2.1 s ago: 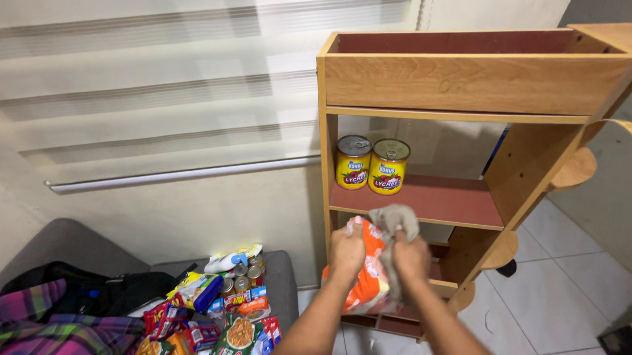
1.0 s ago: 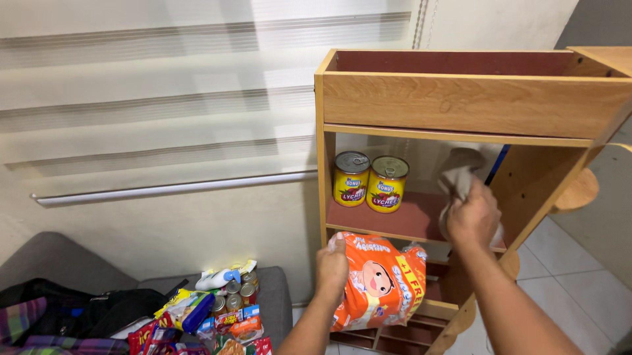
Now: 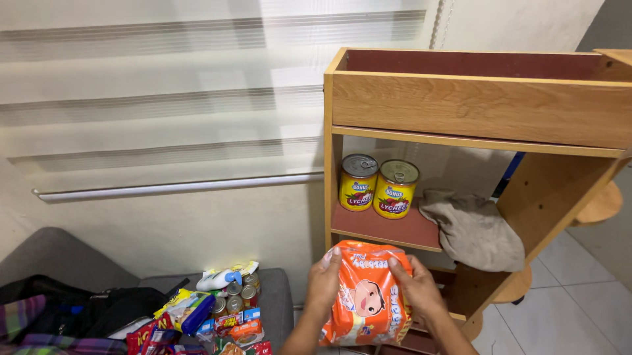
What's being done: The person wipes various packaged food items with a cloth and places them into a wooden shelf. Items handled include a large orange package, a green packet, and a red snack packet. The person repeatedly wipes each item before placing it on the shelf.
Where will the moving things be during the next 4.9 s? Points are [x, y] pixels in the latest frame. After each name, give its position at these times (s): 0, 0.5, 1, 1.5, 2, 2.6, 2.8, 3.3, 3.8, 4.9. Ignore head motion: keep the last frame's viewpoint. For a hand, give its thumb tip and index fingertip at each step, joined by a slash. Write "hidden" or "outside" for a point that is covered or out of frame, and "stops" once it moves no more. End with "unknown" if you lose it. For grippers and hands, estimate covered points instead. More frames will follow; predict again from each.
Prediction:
large orange package with baby face: [367, 296] [361, 315] [352, 329] [376, 280] [368, 271] [370, 267] [370, 264] [370, 261] [364, 261] [366, 265]
left hand: [337, 249]/[346, 249] [359, 290]/[343, 282] [354, 293]/[348, 287] [350, 283]/[329, 269] [339, 281]/[333, 262] [349, 275]/[346, 251] [347, 282]/[346, 256] [359, 284]/[351, 252] [349, 285]/[342, 258] [356, 286]/[350, 267]
right hand: [390, 260]/[388, 259] [375, 268]/[378, 269] [347, 317]/[361, 283] [377, 269]/[389, 261] [373, 253]/[383, 255] [381, 253]/[386, 252] [382, 254]/[388, 254] [389, 257]/[396, 256] [382, 254]/[397, 259] [420, 233]/[433, 228]

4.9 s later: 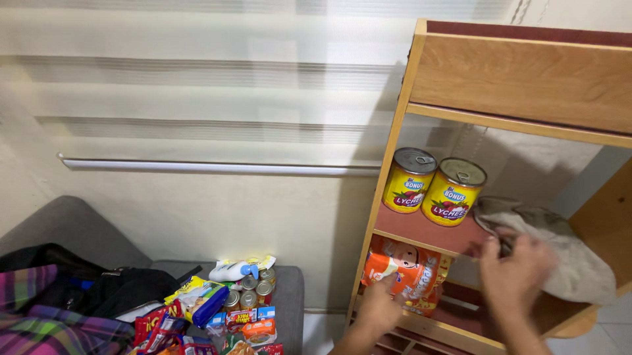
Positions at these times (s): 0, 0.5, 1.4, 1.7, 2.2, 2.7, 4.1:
gray-beige cloth: [558, 248] [535, 233] [339, 327] [307, 331] [291, 334] [285, 338] [282, 333]
green pancit canton packet: [239, 349] [239, 349] [239, 349] [239, 349] [239, 349] [239, 349] [247, 333]
left hand: [401, 293]/[393, 271] [404, 303]/[398, 289] [311, 313]/[314, 305] [277, 322]/[275, 316] [259, 339]/[256, 342] [245, 349]/[244, 340] [234, 338]/[225, 333]
right hand: [488, 240]/[503, 236] [520, 251]/[542, 252] [359, 309]/[344, 300] [327, 307]/[313, 299] [312, 325]/[298, 319] [304, 332]/[292, 325] [290, 316]/[298, 311]

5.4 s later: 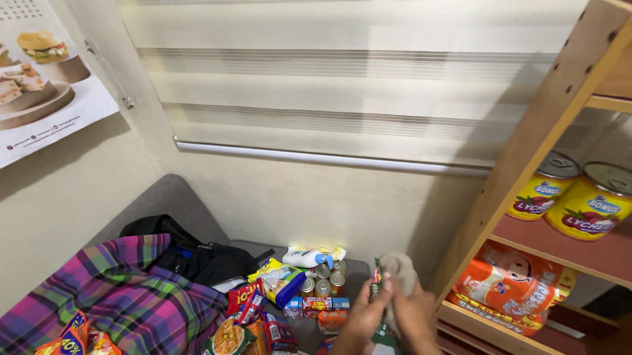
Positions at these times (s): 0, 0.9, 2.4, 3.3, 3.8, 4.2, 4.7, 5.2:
gray-beige cloth: [399, 279] [404, 280] [431, 334] outside outside outside outside outside
green pancit canton packet: [379, 301] [384, 295] [408, 287] [439, 309] [443, 323] [442, 322] [441, 317] [437, 325]
left hand: [385, 285]/[387, 277] [380, 273]/[384, 271] [412, 277]/[405, 271] [447, 296]/[439, 292] [455, 307]/[450, 305] [451, 310]/[446, 307] [456, 311]/[445, 300] [460, 329]/[455, 317]
right hand: [390, 280]/[409, 279] [399, 267]/[408, 269] [472, 280]/[432, 274] [512, 301]/[456, 294] [514, 314]/[458, 307] [520, 312]/[470, 301] [501, 332]/[465, 328] [487, 337]/[469, 326]

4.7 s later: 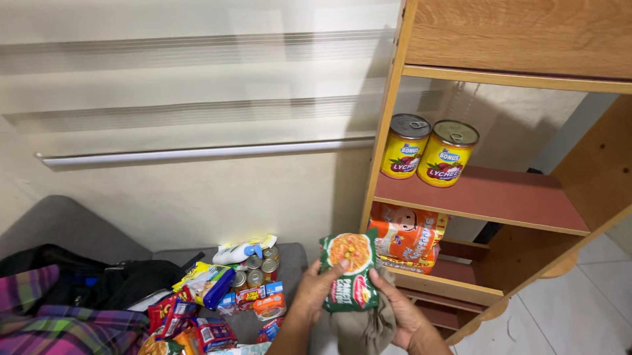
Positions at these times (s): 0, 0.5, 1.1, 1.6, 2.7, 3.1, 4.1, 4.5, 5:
gray-beige cloth: [365, 324] [379, 302] [384, 278] [360, 269] [412, 280] [442, 270] [477, 321] [469, 333] [430, 334]
green pancit canton packet: [350, 271] [346, 280] [320, 280] [346, 305] [376, 281] [393, 274] [462, 285] [458, 289] [449, 290]
left hand: [344, 263]/[341, 256] [346, 277]/[347, 268] [325, 279]/[319, 269] [351, 300]/[349, 283] [374, 273]/[370, 267] [392, 266]/[386, 263] [454, 267]/[459, 269] [442, 273]/[439, 273] [412, 270]/[418, 277]
right hand: [374, 271]/[353, 275] [368, 277]/[360, 273] [358, 270]/[363, 273] [357, 261]/[363, 267] [396, 265]/[394, 262] [414, 263]/[416, 258] [486, 266]/[458, 269] [491, 256]/[478, 269] [473, 270]/[467, 276]

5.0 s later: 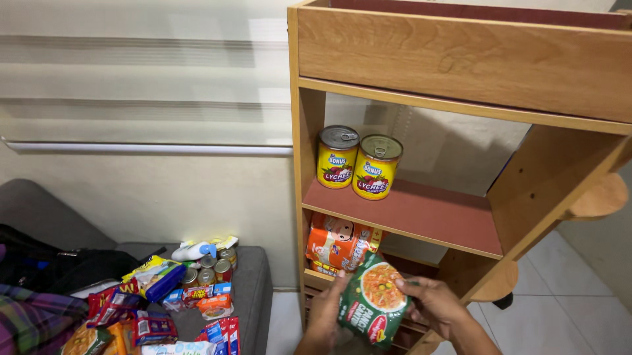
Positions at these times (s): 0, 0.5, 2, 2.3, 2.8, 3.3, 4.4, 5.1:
gray-beige cloth: [351, 343] [361, 315] [378, 315] [374, 317] [361, 320] [318, 308] [218, 298] [174, 305]
green pancit canton packet: [376, 300] [436, 276] [432, 287] [435, 281] [426, 290] stops
left hand: [341, 276]/[352, 285] [351, 296]/[353, 295] [377, 310]/[379, 307] [373, 313]/[373, 310] [357, 312]/[358, 309] [306, 302]/[302, 297] [191, 283]/[192, 284] [95, 341]/[72, 340]
right hand: [399, 281]/[398, 287] [440, 276]/[445, 280] [426, 294]/[426, 297] [422, 297]/[428, 286] [388, 314]/[391, 316] [331, 311]/[316, 305] [232, 287]/[220, 283] [191, 286]/[177, 285]

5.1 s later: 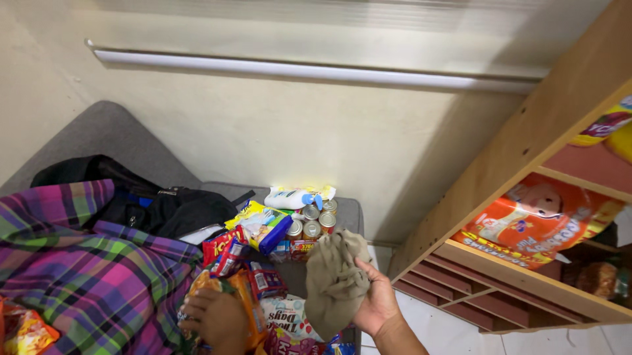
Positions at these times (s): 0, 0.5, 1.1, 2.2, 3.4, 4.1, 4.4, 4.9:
gray-beige cloth: [336, 281] [359, 275] [436, 230] [511, 196] [472, 191] [495, 219] [506, 214] [496, 202]
green pancit canton packet: [204, 298] [208, 273] [415, 209] [469, 177] [468, 271] [464, 278] [496, 268] [456, 271]
left hand: [216, 295]/[193, 292] [218, 277]/[198, 280] [398, 217]/[401, 208] [475, 161]/[427, 149] [434, 194]/[477, 205] [404, 197]/[474, 226] [465, 214]/[476, 213] [422, 201]/[462, 224]
right hand: [357, 260]/[332, 255] [382, 250]/[352, 246] [429, 184]/[417, 208] [495, 194]/[473, 190] [478, 206]/[468, 231] [495, 223]/[480, 218] [499, 221]/[504, 227] [482, 208]/[479, 200]

